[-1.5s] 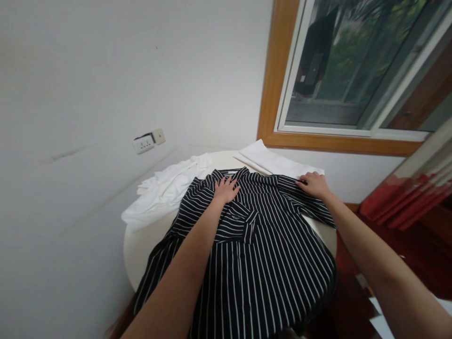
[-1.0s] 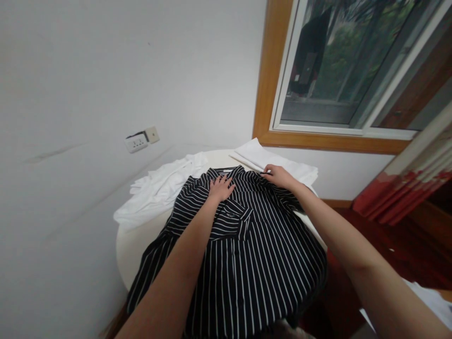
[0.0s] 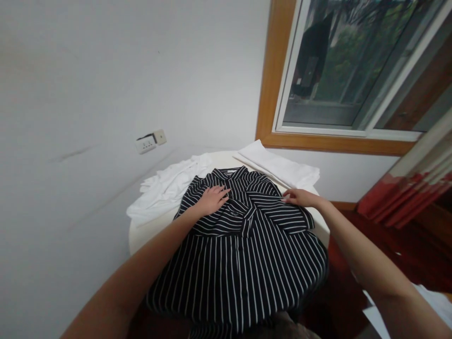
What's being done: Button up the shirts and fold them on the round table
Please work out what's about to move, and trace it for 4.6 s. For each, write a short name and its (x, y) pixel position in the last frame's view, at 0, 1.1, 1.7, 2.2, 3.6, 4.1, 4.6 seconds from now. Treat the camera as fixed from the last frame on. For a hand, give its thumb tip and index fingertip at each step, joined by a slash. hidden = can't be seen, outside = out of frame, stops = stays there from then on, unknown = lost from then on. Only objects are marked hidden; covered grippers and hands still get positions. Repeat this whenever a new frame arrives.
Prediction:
left hand: (227, 198)/(229, 190) (217, 189)/(221, 190) (228, 204)/(226, 202) (228, 205)/(230, 196) (230, 211)/(231, 199) stops
right hand: (282, 200)/(283, 199) (254, 179)/(251, 180) (265, 182)/(268, 182) (279, 178)/(279, 179) (259, 190)/(261, 183) unknown

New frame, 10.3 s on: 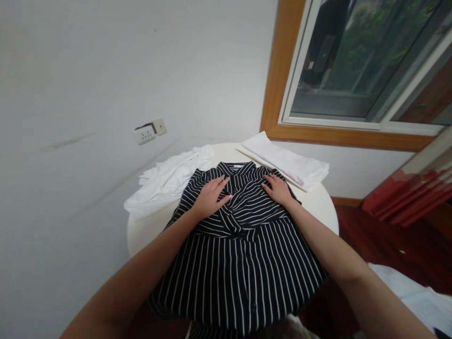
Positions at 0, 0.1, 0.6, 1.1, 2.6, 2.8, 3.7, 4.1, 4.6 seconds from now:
left hand: (230, 196)/(229, 179) (225, 188)/(226, 175) (218, 169)/(214, 169) (220, 172)/(215, 171) (213, 217)/(215, 213) (206, 210)/(213, 207) (225, 212)/(231, 197) (221, 208)/(222, 195) (203, 191)/(200, 189)
right hand: (264, 183)/(266, 176) (265, 179)/(266, 172) (257, 165)/(261, 169) (248, 169)/(250, 167) (273, 229)/(268, 221) (274, 219)/(268, 216) (274, 203)/(270, 191) (277, 200)/(276, 191) (280, 191)/(278, 186)

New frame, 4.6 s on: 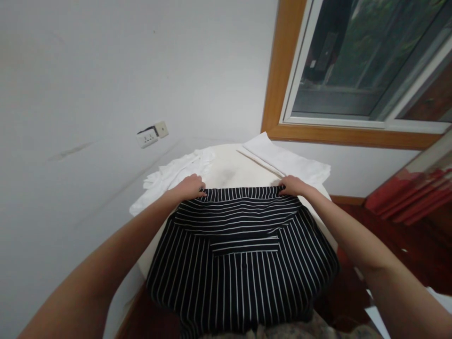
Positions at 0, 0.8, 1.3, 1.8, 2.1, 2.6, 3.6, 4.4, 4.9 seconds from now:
black and white striped shirt: (242, 254) (240, 221) (241, 208) (244, 209) (246, 207) (246, 204) (241, 165) (241, 173) (245, 196)
left hand: (205, 195)/(202, 192) (203, 156)/(203, 156) (206, 146)/(208, 148) (223, 166)/(228, 161) (237, 201)/(240, 190) (219, 250)/(231, 232) (210, 148)/(208, 146) (237, 178)/(233, 171) (242, 205)/(237, 192)
right hand: (280, 194)/(279, 188) (272, 156)/(271, 154) (278, 151)/(278, 149) (274, 156)/(273, 149) (258, 193)/(253, 190) (284, 252)/(268, 227) (280, 150)/(280, 150) (249, 182)/(247, 175) (258, 211)/(254, 198)

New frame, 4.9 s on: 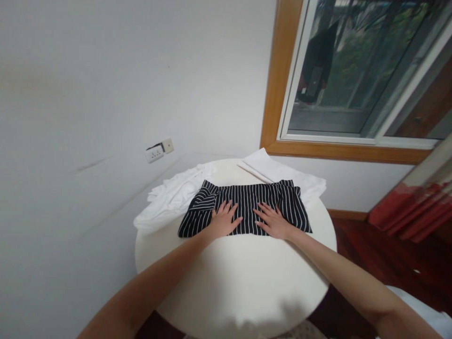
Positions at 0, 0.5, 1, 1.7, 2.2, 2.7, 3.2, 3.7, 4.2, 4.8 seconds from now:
black and white striped shirt: (244, 208) (250, 233) (250, 231) (249, 231) (248, 232) (249, 233) (256, 232) (296, 245) (299, 162) (287, 176)
left hand: (242, 218)/(237, 205) (219, 226)/(223, 216) (211, 224)/(215, 215) (211, 223)/(215, 215) (189, 223)/(183, 226) (197, 227)/(188, 235) (205, 217)/(204, 211) (234, 214)/(233, 209) (260, 123)/(260, 119) (264, 165)/(263, 160)
right hand: (257, 223)/(254, 210) (267, 251)/(262, 234) (312, 228)/(312, 219) (325, 225)/(325, 229) (300, 216)/(305, 218) (300, 212)/(299, 203) (309, 209)/(311, 201) (355, 211)/(361, 195) (342, 161)/(349, 152) (314, 182)/(324, 177)

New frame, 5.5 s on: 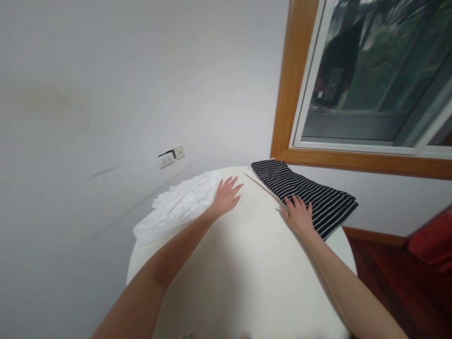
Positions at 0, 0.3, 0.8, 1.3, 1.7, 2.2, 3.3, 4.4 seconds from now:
crumpled white shirt: (179, 205) (177, 207) (182, 210) (211, 225) (215, 231) (218, 227) (212, 224) (220, 224)
left hand: (239, 196)/(242, 185) (198, 199)/(186, 190) (189, 193)/(187, 191) (214, 201)/(219, 206) (220, 217)/(220, 212) (214, 212)/(213, 210) (170, 194)/(172, 193) (208, 204)/(211, 206)
right hand: (285, 208)/(285, 198) (282, 209)/(281, 199) (277, 215)/(270, 206) (269, 218)/(266, 203) (267, 206)/(266, 195) (268, 179)/(265, 179) (270, 183)/(271, 180) (274, 199)/(274, 198)

